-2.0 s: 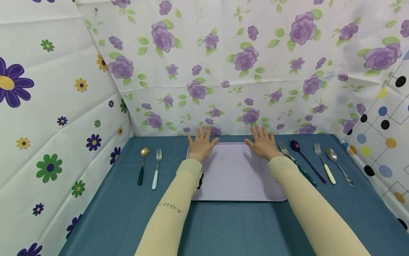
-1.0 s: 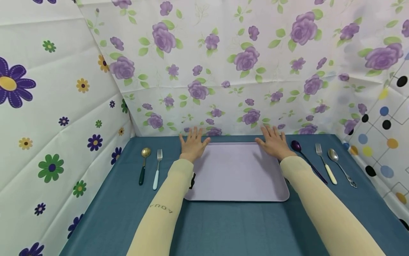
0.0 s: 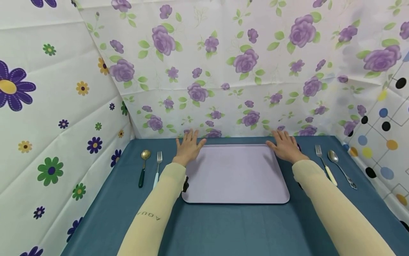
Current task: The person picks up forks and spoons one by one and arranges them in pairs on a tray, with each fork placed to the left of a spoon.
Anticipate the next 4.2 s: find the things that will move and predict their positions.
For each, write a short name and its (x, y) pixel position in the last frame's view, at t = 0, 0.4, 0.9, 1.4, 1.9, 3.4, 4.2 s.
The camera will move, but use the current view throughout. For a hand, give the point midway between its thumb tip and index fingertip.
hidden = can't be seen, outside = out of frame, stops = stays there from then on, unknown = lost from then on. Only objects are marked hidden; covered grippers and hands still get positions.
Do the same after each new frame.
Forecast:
right hand: (265, 136) (269, 138) (272, 139) (275, 141) (281, 147) (284, 154) (284, 157)

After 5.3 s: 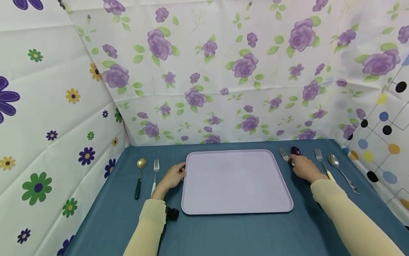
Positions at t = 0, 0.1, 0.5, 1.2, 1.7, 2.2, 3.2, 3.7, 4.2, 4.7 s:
fork with dark green handle: (299, 170) (299, 170) (298, 170) (298, 169) (297, 169) (297, 168) (291, 167) (284, 166) (272, 163) (266, 164)
right hand: (287, 163) (287, 163) (287, 163) (287, 162) (287, 161) (287, 160) (278, 156) (271, 154) (260, 154) (255, 154)

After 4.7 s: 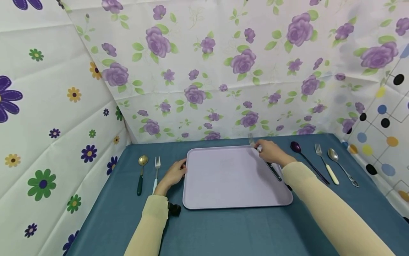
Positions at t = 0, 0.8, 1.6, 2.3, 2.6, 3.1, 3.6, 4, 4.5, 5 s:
fork with dark green handle: (265, 159) (257, 161) (249, 163) (241, 165) (238, 166) (233, 168) (230, 169) (226, 169) (223, 169) (219, 171)
right hand: (254, 150) (246, 152) (239, 154) (231, 157) (228, 157) (223, 159) (220, 160) (217, 160) (214, 160) (211, 161)

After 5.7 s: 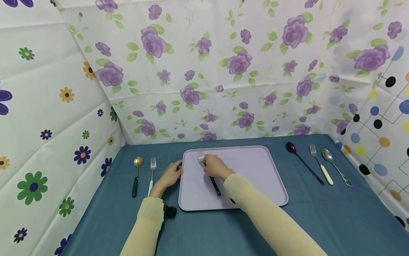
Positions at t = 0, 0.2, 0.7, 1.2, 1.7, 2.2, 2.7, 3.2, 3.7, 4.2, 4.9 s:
fork with dark green handle: (210, 174) (208, 175) (201, 177) (199, 177) stops
right hand: (203, 165) (201, 167) (197, 170) (196, 171) (195, 171) (196, 168) (203, 156) (218, 150) (231, 147) (246, 143) (265, 141)

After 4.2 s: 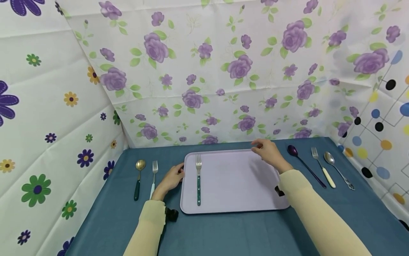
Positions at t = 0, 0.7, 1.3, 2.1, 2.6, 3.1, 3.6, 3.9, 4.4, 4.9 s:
long purple spoon: (308, 167) (308, 167) (308, 167) (308, 167) (308, 167) (307, 167) (306, 167) (306, 167) (306, 167) (298, 162)
right hand: (248, 146) (267, 144) (284, 144) (295, 154) (296, 158) (296, 158) (295, 158) (295, 158) (295, 157) (289, 152)

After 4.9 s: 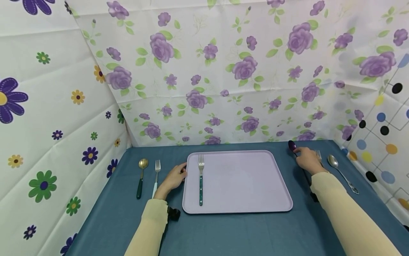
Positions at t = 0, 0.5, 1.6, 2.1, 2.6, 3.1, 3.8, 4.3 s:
long purple spoon: (302, 164) (296, 162) (287, 159) (279, 158) (273, 159) (265, 162) (257, 167) (252, 169)
right hand: (293, 154) (288, 152) (277, 149) (271, 149) (264, 150) (258, 153) (249, 157) (244, 159)

